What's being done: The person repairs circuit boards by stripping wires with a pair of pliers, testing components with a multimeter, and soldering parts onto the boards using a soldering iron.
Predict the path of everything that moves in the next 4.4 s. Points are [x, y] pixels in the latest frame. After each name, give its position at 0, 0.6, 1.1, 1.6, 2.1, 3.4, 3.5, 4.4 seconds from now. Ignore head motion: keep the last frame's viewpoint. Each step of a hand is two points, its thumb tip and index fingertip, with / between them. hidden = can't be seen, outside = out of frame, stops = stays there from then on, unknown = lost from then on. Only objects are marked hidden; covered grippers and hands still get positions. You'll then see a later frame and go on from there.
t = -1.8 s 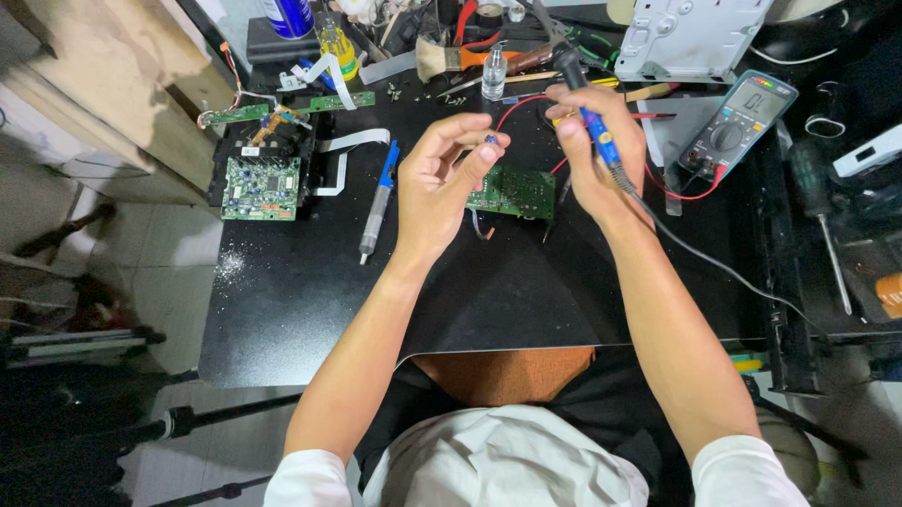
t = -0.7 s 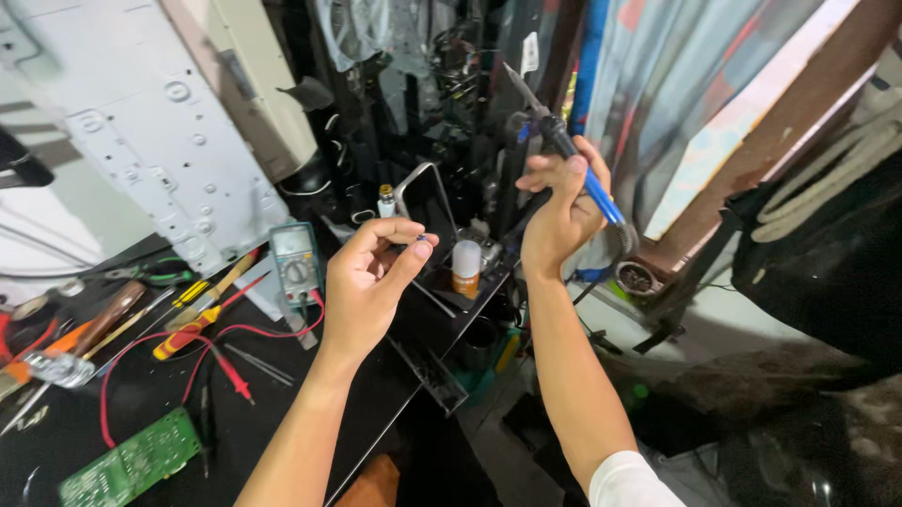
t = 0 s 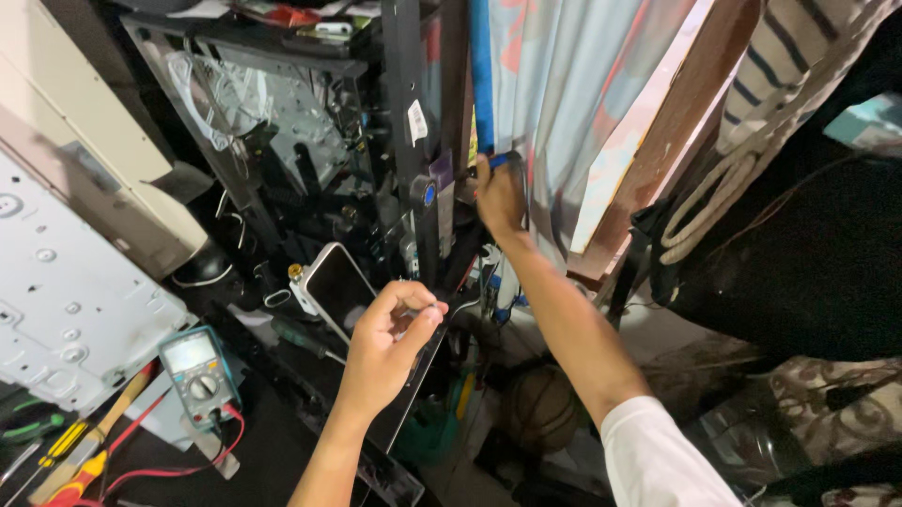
blue-handled soldering iron: [492, 162] [469, 191] [446, 198] [446, 198] hidden hidden hidden hidden
small blue capacitor: [435, 306] [416, 325] [354, 350] outside outside outside outside outside
left hand: [434, 314]/[432, 306] [408, 331]/[407, 318] [348, 363]/[348, 345] outside outside outside outside outside
right hand: [481, 155]/[497, 159] [458, 199]/[457, 196] [463, 199]/[460, 209] outside outside outside outside outside

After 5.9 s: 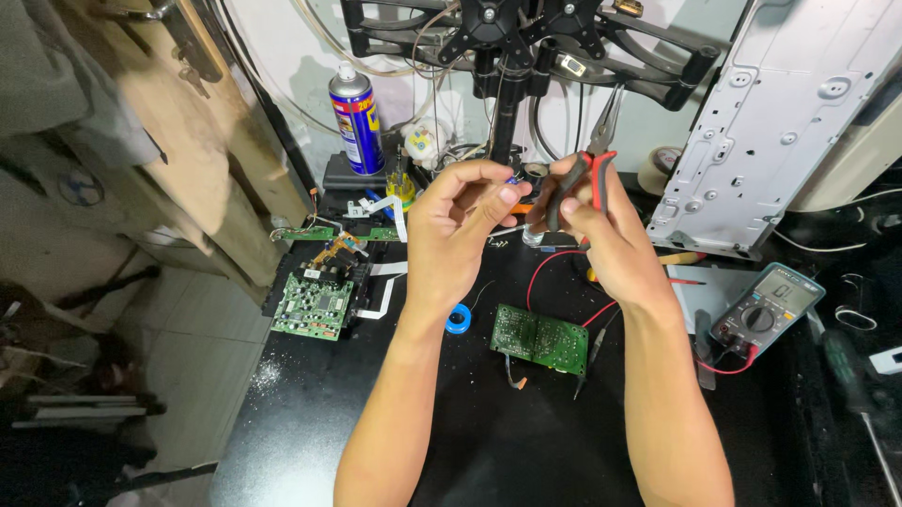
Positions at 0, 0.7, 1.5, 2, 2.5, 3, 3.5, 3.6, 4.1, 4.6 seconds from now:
small blue capacitor: [513, 182] [548, 200] [555, 228] [550, 209] [560, 218] [566, 223] [564, 220] [563, 222] [574, 225] [579, 232]
red and black handled pliers: [592, 162] [584, 213] [603, 226] [602, 215] [607, 219] stops
left hand: [510, 189]/[508, 172] [540, 212]/[540, 192] [550, 235]/[553, 218] [543, 220]/[543, 204] [549, 227]/[553, 208] [554, 230]/[559, 214] [552, 228]/[557, 210] [553, 230]/[558, 213] [564, 234]/[565, 215] [568, 241]/[570, 224]
right hand: [572, 206]/[561, 172] [549, 210]/[570, 191] [560, 209]/[584, 209] [550, 210]/[574, 190] [556, 205]/[580, 196] [535, 220]/[581, 214] [537, 218]/[575, 208] [536, 218]/[579, 211] [543, 224]/[570, 201] [547, 234]/[579, 203]

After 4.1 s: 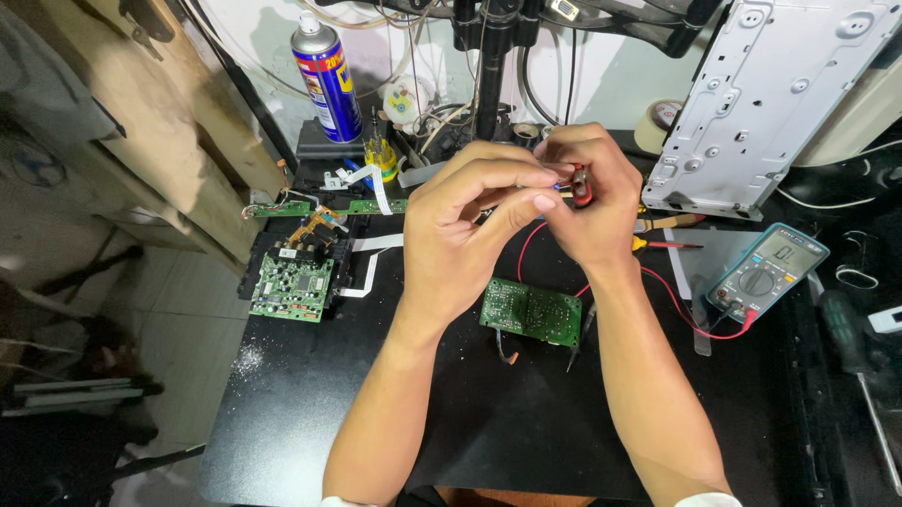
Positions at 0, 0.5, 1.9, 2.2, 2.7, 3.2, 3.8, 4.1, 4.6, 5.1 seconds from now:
small blue capacitor: [557, 187] [562, 195] [559, 192] [566, 194] [568, 194] [569, 197] [542, 166] [541, 169] stops
red and black handled pliers: [581, 187] [585, 188] [582, 188] [583, 193] [585, 189] [584, 194] [569, 179] [563, 177] [572, 181] [571, 184]
left hand: [546, 198]/[547, 177] [551, 205]/[552, 186] [546, 201]/[552, 177] [553, 204]/[559, 179] [554, 202]/[557, 189] [557, 205]/[559, 187] [536, 182]/[531, 169] [537, 183]/[534, 161] [535, 185]/[530, 169] [537, 187]/[531, 173]
right hand: [526, 187]/[555, 160] [530, 199]/[566, 162] [526, 190]/[567, 161] [529, 187]/[573, 177] [534, 194]/[571, 162] [542, 162]/[576, 175] [530, 174]/[551, 156] [532, 171]/[556, 150] [550, 167]/[572, 156] [555, 163]/[575, 162]

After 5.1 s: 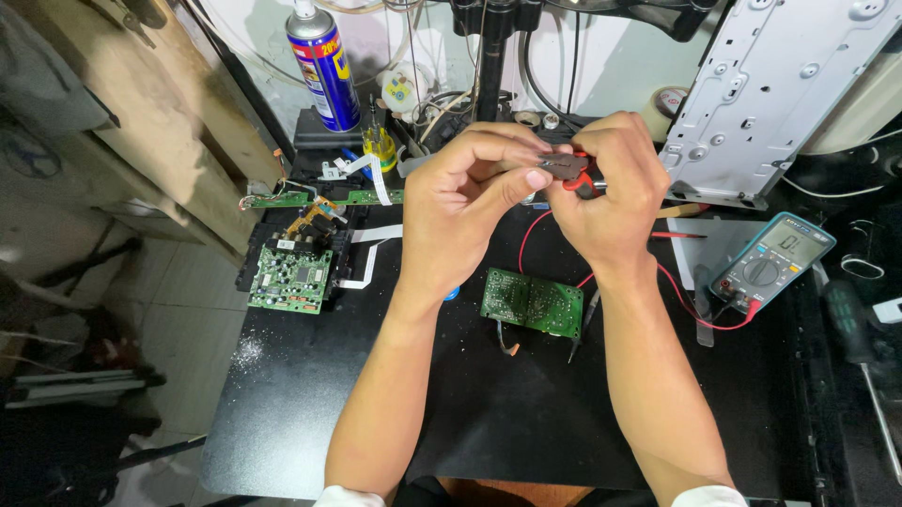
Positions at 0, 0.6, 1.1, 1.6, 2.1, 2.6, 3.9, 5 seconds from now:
left hand: [541, 174]/[534, 159] [540, 175]/[533, 163] [536, 174]/[530, 158] [537, 178]/[540, 153] [526, 168]/[525, 148] [524, 166]/[516, 154] [525, 168]/[518, 159] [536, 178]/[528, 161]
right hand: [559, 149]/[579, 148] [534, 161]/[572, 147] [553, 151]/[574, 146] [546, 161]/[579, 153] [543, 156]/[574, 140] [546, 157]/[569, 144] [548, 152]/[582, 140] [546, 159]/[572, 144]

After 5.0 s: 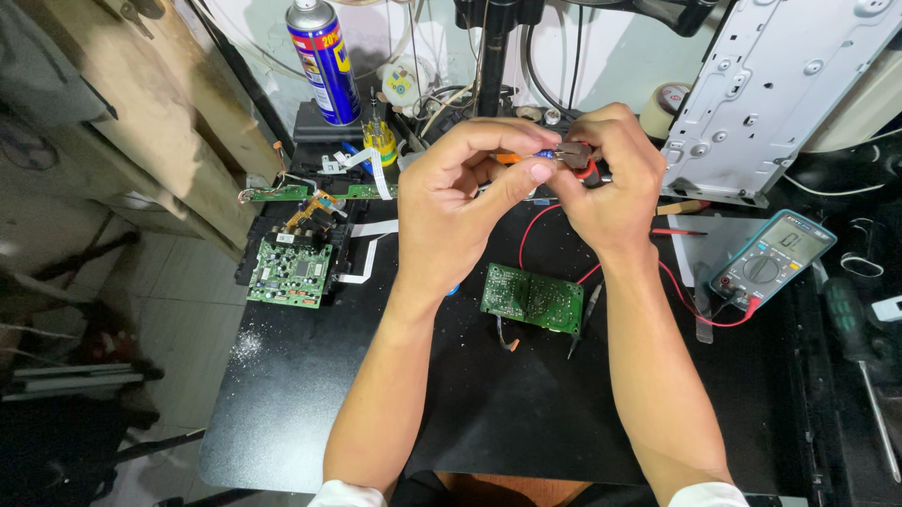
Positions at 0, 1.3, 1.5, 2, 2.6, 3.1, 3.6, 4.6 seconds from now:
red and black handled pliers: [579, 159] [578, 167] [578, 167] [582, 172] [587, 167] [583, 170] [585, 173] [613, 155]
right hand: [550, 153]/[576, 138] [548, 160]/[574, 142] [551, 158]/[574, 144] [529, 166]/[574, 157] [547, 156]/[577, 146] [531, 163]/[574, 148] [535, 163]/[576, 153] [554, 158]/[573, 152]

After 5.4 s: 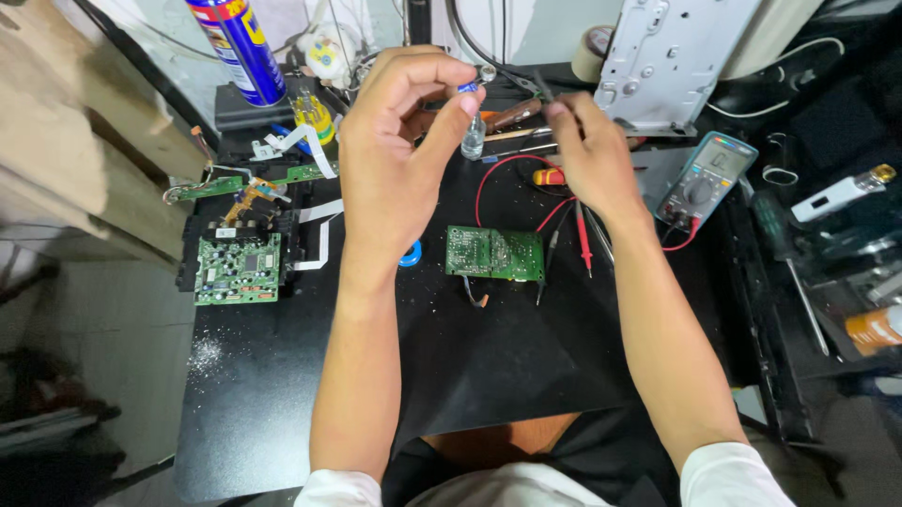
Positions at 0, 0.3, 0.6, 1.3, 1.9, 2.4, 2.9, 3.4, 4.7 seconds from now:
small blue capacitor: [468, 87] [473, 109] [442, 200] [433, 221] [447, 228] [458, 237] [473, 225] [470, 244] [498, 287]
red and black handled pliers: [558, 115] [548, 164] [530, 136] [499, 77] [519, 107] stops
left hand: [474, 99]/[467, 88] [471, 118]/[477, 89] [442, 205]/[440, 191] [437, 227]/[432, 215] [447, 233]/[443, 221] [457, 242]/[453, 226] [470, 253]/[466, 228] [468, 251]/[464, 240] [499, 293]/[496, 279]
right hand: [556, 110]/[556, 111] [539, 171]/[547, 155] [524, 148]/[528, 126] [487, 108]/[481, 95] [476, 188]/[471, 177] [467, 245]/[467, 229] [480, 230]/[471, 212] [488, 232]/[485, 223] [552, 219]/[561, 196]

